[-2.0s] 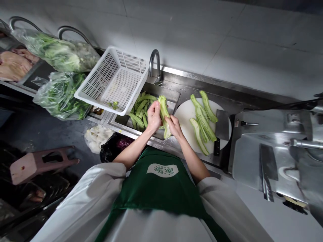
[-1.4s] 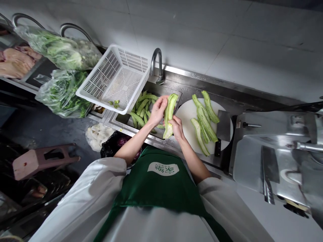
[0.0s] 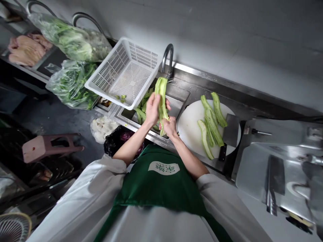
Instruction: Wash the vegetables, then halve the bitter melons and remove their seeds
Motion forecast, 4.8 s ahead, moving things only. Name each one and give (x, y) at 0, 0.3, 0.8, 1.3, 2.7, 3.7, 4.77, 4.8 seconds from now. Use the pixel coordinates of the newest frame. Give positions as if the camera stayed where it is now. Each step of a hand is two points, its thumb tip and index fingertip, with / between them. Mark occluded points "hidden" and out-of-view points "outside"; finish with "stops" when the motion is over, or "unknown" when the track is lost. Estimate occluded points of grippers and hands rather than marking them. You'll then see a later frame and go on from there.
bitter melon half: (162, 105) (131, 107) (98, 120) (76, 128) (49, 155) (76, 146) (28, 151) (35, 146)
left hand: (156, 93)/(162, 98) (125, 102)/(135, 107) (83, 119)/(98, 120) (48, 129)/(70, 126) (7, 165)/(38, 152) (60, 148)/(73, 145) (20, 151)/(33, 146) (33, 145)/(43, 142)
right hand: (161, 120)/(161, 123) (140, 122)/(140, 121) (106, 126)/(107, 128) (95, 131)/(101, 133) (86, 151)/(85, 148) (90, 144)/(90, 147) (120, 150)/(119, 150) (121, 148)/(121, 149)

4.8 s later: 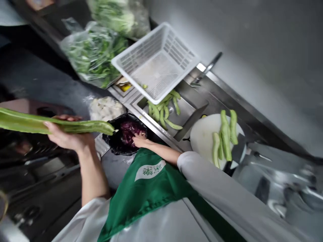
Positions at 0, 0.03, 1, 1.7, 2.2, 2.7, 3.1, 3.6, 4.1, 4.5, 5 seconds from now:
bitter melon half: (53, 126) (63, 121) (211, 137) stops
bitter melon half: (216, 149) (216, 149) (258, 169) (256, 160) (193, 149) (155, 138) (144, 148) (137, 137) (131, 130) (131, 127) (131, 126)
left hand: (48, 124)/(66, 121) (64, 120)/(77, 119) (217, 135)/(214, 123) (225, 130)/(222, 133) (172, 132)/(176, 139) (145, 125)/(148, 128) (141, 129)/(139, 132) (138, 128)/(135, 128) (132, 125)/(129, 127) (133, 127)/(131, 126) (130, 125)/(127, 129)
right hand: (135, 142)/(133, 142) (136, 141)/(135, 141) (227, 163)/(225, 166) (208, 152)/(207, 153) (177, 149)/(175, 147) (148, 145)/(148, 141) (137, 127)/(138, 129) (137, 129)/(135, 126) (132, 127)/(130, 123) (133, 126)/(131, 122) (132, 124)/(132, 122)

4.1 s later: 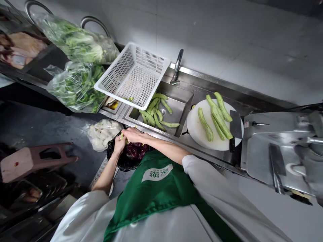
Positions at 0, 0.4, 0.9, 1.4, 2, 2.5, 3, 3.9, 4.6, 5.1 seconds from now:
bitter melon half: (125, 139) (124, 137) (124, 136) (126, 135) (127, 133) (129, 132) (130, 130) (129, 128) (133, 125) (207, 112)
left hand: (127, 136)/(125, 139) (128, 138)/(127, 137) (126, 137)/(124, 141) (125, 140)/(125, 139) (127, 135)/(127, 138) (129, 135)/(128, 139) (128, 137)/(128, 139) (123, 138)/(124, 140) (122, 145)/(122, 144) (129, 152)/(127, 154)
right hand: (127, 137)/(124, 135) (128, 136)/(126, 134) (127, 135)/(126, 133) (130, 129)/(129, 129) (129, 129)/(127, 130) (132, 125)/(129, 127) (132, 122)/(130, 124) (134, 117)/(133, 120) (141, 113)/(138, 115) (222, 123)/(225, 127)

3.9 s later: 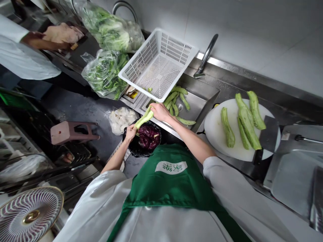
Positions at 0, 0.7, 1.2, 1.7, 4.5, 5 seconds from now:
bitter melon half: (144, 118) (148, 116) (233, 113) (239, 124) hidden hidden
bunch of bitter melon halves: (248, 121) (248, 121) (248, 121) (248, 121) (241, 123) (240, 122)
left hand: (138, 127)/(139, 129) (136, 132)/(136, 132) (141, 141)/(139, 142) (172, 120)/(172, 120) (251, 119)/(241, 114) (248, 118)/(241, 113)
right hand: (151, 108)/(149, 111) (158, 105)/(155, 107) (250, 129)/(253, 133) (245, 142)/(244, 141) (250, 115)/(243, 118) (254, 123)/(248, 126)

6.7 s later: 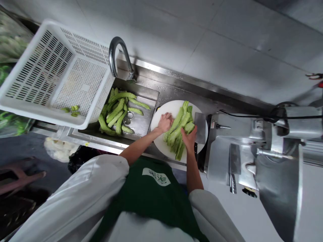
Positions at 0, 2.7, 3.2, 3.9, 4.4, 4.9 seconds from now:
left hand: (174, 121)/(173, 120) (178, 127)/(177, 119) (176, 124)/(170, 120) (184, 129)/(182, 120) (178, 133)/(179, 122) (176, 131)/(177, 120)
right hand: (181, 129)/(195, 126) (177, 123)/(179, 120) unknown

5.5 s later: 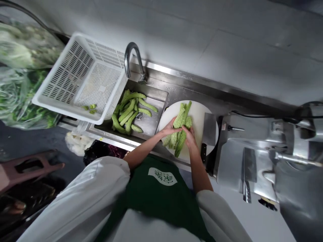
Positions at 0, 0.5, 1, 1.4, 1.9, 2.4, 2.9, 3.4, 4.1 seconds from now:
bunch of bitter melon halves: (180, 128) (148, 123) (150, 120) stops
whole bitter melon: hidden hidden hidden hidden (127, 125) (128, 121) (130, 115) (171, 126) (201, 135)
left hand: (183, 130)/(181, 117) (148, 122)/(146, 114) (149, 121)/(149, 116) (134, 126)/(129, 118) (133, 127)/(135, 121) (137, 124)/(137, 116) (137, 118)/(133, 110) (175, 136)/(180, 123) (199, 144)/(198, 128)
right hand: (182, 127)/(183, 123) (145, 120)/(147, 117) (148, 124)/(151, 119) (150, 141)/(150, 136) (154, 142)/(154, 139) (153, 142)/(152, 139) (180, 148)/(182, 146) (200, 156)/(207, 148) (209, 161)/(209, 156)

